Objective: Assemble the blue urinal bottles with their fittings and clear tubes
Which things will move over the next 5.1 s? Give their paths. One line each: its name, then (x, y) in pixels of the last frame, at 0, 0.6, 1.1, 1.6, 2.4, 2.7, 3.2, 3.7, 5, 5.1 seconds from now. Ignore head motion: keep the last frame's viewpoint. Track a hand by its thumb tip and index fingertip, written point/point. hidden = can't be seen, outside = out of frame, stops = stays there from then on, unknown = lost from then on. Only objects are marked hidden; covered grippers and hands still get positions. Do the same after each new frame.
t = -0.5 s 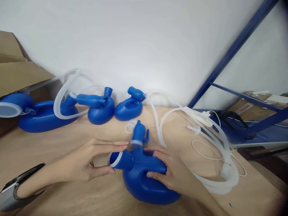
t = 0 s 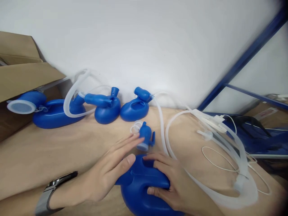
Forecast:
blue urinal bottle: (146, 189) (147, 191) (149, 186) (152, 182) (154, 177) (154, 180) stops
blue receiver fitting with hook: (145, 136) (145, 136) (145, 136) (145, 136) (141, 132) (141, 133) (140, 131) (139, 133) hidden hidden
clear tube with cap and strap: (227, 153) (227, 153) (227, 153) (227, 153) (227, 153) (230, 149) (196, 173) (193, 169) hidden hidden
left hand: (129, 157)/(140, 139) (128, 179)/(152, 157) (132, 135)/(136, 129) (129, 132)/(129, 129) (138, 145)/(138, 143) (137, 147)/(138, 143) (138, 145)/(139, 139) (133, 133)/(135, 127) (93, 135)/(125, 113) (105, 147)/(133, 118)
right hand: (143, 194)/(145, 174) (143, 189)/(145, 173) (149, 187)/(153, 177) (152, 179)/(156, 171) (174, 154)/(164, 154) (202, 140)/(205, 133) (207, 120)/(213, 115) (263, 70)/outside (109, 141)/(76, 98) (115, 148)/(110, 93)

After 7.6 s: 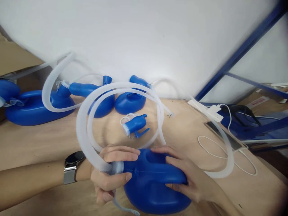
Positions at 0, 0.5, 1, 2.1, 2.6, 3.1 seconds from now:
blue urinal bottle: (155, 182) (154, 177) (157, 194) outside outside outside
clear tube with cap and strap: (120, 89) (118, 89) (118, 101) (128, 101) (133, 99) (134, 98)
right hand: (163, 186)/(158, 171) (166, 184)/(158, 167) (162, 180)/(154, 163) (161, 182)/(149, 151) (132, 184)/(127, 132) (137, 204)/(131, 126)

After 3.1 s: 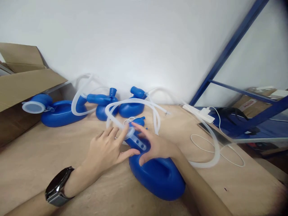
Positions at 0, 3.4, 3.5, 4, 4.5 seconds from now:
blue urinal bottle: (157, 172) (183, 158) (183, 153) (188, 139) (182, 123)
clear tube with cap and strap: (133, 101) hidden (92, 164) (94, 179) (108, 184)
right hand: (136, 166)/(132, 122) (174, 135)/(177, 110) (174, 131)/(179, 107) (177, 111)/(185, 99) (171, 105)/(175, 94)

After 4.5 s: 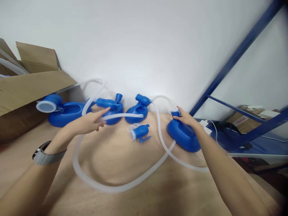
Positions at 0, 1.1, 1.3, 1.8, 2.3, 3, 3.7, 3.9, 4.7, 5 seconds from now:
blue receiver fitting with hook: (141, 132) (153, 121) (162, 117) (156, 120) (154, 120) (165, 125) (163, 129) (165, 131) (161, 137) (158, 137)
clear tube with cap and strap: (115, 190) (116, 204) (114, 207) (125, 208) (128, 208) (130, 199) (130, 193) (143, 187) (158, 181) (159, 190)
left hand: (107, 123)/(111, 116) (120, 121)/(123, 119) (121, 124)/(124, 120) (126, 123)/(130, 118) (129, 124)/(127, 123) (131, 126)/(126, 126) (133, 134)/(127, 140) (138, 138)/(127, 148) (152, 157)/(139, 170) (149, 153)/(140, 157)
right hand: (173, 116)/(177, 106) (154, 124)/(153, 118) (171, 119)/(160, 115) (163, 122)/(157, 118) (154, 129)/(162, 109) (171, 125)/(172, 115) (172, 138)/(175, 128) (176, 139)/(178, 132) (171, 136)/(170, 131) (164, 133)/(165, 129)

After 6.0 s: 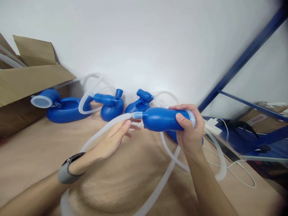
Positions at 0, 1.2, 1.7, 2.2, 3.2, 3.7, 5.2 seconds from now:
blue receiver fitting with hook: (166, 119) (176, 131) (172, 142) (172, 142) (171, 142) (183, 115) (163, 126)
clear tube with cap and strap: (145, 208) (149, 207) (144, 205) (92, 196) (158, 212) (143, 198) (161, 195)
left hand: (131, 119)/(140, 120) (134, 135)/(137, 132) (133, 144)/(128, 154) (150, 151)/(129, 167) (145, 153)/(139, 155) (136, 138)/(141, 127) (123, 134)/(137, 130)
right hand: (176, 114)/(176, 110) (183, 130)/(187, 123) (183, 145)/(184, 140) unknown

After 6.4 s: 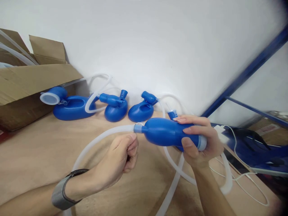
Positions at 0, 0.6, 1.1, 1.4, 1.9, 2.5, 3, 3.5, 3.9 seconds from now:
blue receiver fitting with hook: (171, 133) (171, 136) (177, 133) (180, 134) (178, 139) (218, 134) (227, 124) (198, 121) (175, 126)
clear tube with cap and strap: (163, 207) (162, 207) (161, 208) (162, 211) (169, 211) outside (134, 202) (138, 170) (134, 189)
left hand: (135, 135)/(126, 150) (138, 138)/(129, 150) (141, 131)/(137, 151) (138, 137)/(144, 125) (143, 138)/(130, 153) unknown
right hand: (180, 136)/(182, 131) (174, 139)/(177, 138) (183, 134)/(187, 129) (192, 132)/(192, 127) (191, 133)/(188, 133) (237, 127)/(247, 122) (242, 111)/(244, 111) (209, 111)/(212, 113) (187, 118)/(186, 116)

